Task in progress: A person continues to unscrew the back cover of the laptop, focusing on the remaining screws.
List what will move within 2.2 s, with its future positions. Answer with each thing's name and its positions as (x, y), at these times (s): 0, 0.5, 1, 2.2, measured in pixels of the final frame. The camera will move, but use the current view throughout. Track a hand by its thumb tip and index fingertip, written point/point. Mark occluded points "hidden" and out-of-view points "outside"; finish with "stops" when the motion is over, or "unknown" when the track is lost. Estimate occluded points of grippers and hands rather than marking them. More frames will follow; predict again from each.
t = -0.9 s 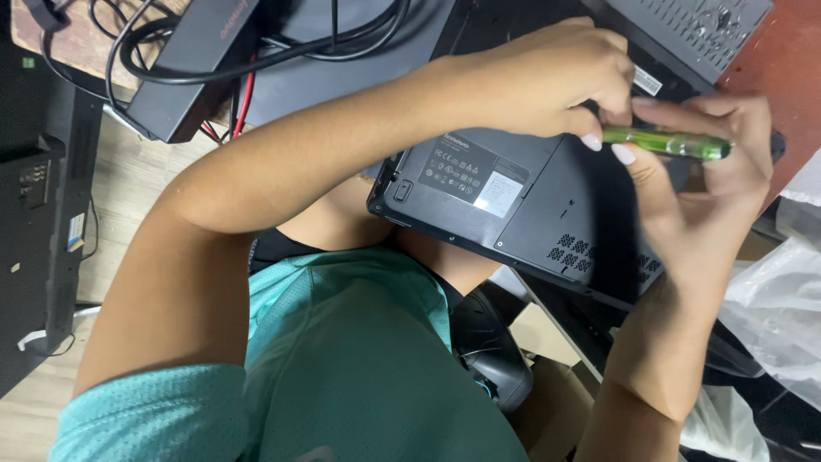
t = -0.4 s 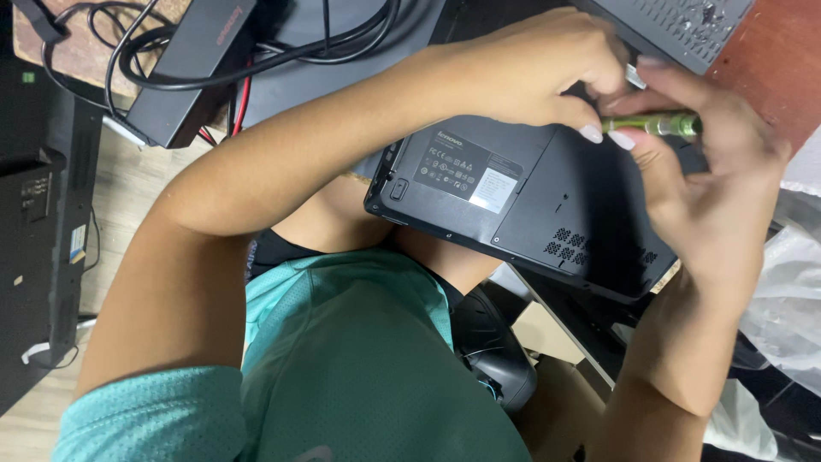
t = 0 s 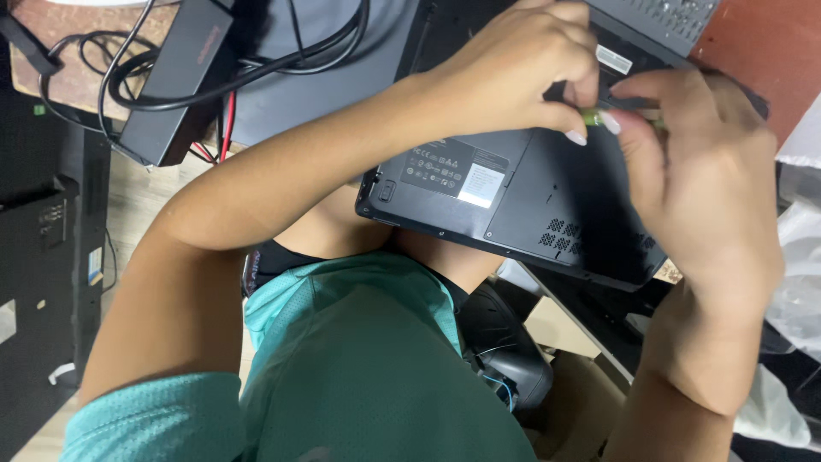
green precision screwdriver: (621, 117) (621, 122) (654, 236) (700, 282)
left hand: (588, 147)/(584, 113) (602, 150)/(573, 106) (544, 135)/(527, 197) (594, 150)/(573, 200)
right hand: (616, 105)/(633, 88) (590, 123)/(628, 108) (683, 229)/(674, 238) (746, 294)/(724, 281)

